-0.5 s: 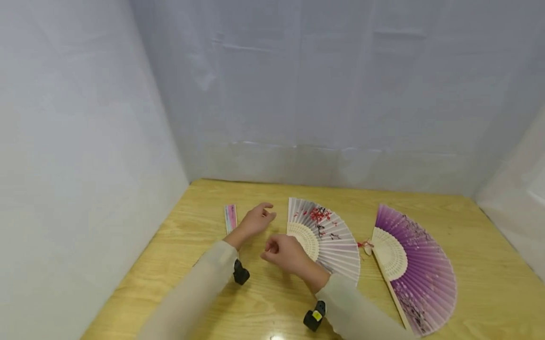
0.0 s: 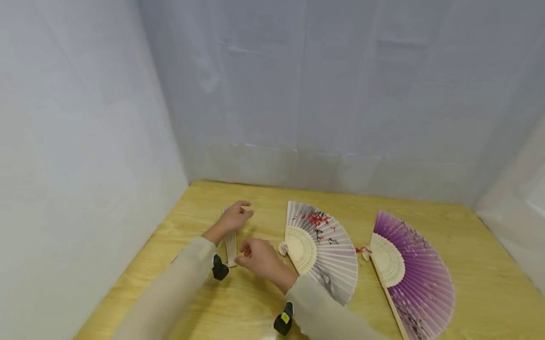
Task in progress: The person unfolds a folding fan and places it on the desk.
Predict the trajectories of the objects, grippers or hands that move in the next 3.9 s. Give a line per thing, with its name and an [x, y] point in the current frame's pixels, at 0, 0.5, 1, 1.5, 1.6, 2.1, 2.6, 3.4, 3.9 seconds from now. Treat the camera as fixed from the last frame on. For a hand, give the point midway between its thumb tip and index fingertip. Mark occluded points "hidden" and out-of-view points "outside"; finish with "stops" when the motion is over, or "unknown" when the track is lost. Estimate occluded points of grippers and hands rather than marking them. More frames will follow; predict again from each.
pink and blue folding fan: [230, 243] [230, 243] [230, 233] [229, 233] [229, 234] [230, 233] [241, 225] [252, 225] [257, 233]
left hand: [245, 206] [220, 211] [220, 219] [223, 224] [223, 224] [225, 223] [232, 216] [244, 213] [250, 219]
right hand: [233, 254] [228, 259] [223, 262] [224, 261] [225, 262] [226, 261] [237, 256] [249, 247] [254, 243]

